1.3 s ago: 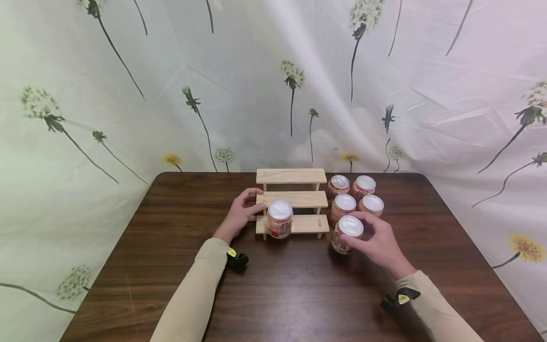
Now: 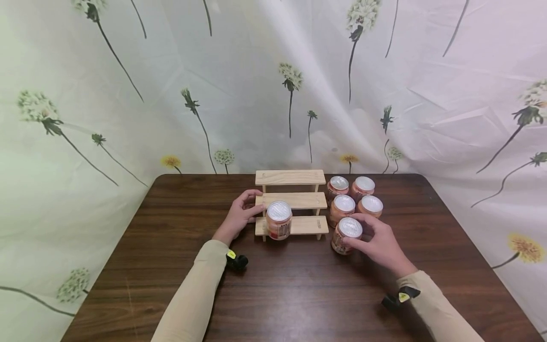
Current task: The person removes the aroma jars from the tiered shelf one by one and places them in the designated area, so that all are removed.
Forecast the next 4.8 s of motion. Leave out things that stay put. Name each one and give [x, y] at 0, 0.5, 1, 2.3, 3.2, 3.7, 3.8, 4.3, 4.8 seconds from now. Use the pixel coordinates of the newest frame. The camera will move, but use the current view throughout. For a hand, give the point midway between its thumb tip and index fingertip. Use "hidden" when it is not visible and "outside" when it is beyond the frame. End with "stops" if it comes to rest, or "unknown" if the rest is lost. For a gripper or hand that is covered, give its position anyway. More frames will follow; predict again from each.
orange aroma jar with silver lid: [279, 220] [279, 220] [279, 220] [279, 220] [278, 220] [280, 222] [281, 222] [291, 220] [312, 215]
right hand: [334, 228] [335, 227] [334, 225] [272, 213] [263, 213] [263, 215] [264, 214] [274, 212] [297, 205]

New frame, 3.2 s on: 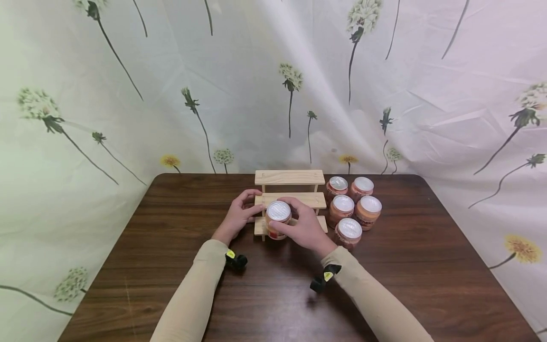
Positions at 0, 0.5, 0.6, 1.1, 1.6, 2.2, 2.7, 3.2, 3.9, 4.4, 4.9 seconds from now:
orange aroma jar with silver lid: [278, 219] [279, 221] [280, 221] [290, 219] [311, 215] [341, 211] [364, 212] [382, 216] [384, 226] [376, 235] [374, 237]
right hand: [262, 212] [262, 214] [263, 213] [274, 212] [297, 205] [327, 200] [351, 201] [370, 204] [373, 217] [364, 226] [362, 228]

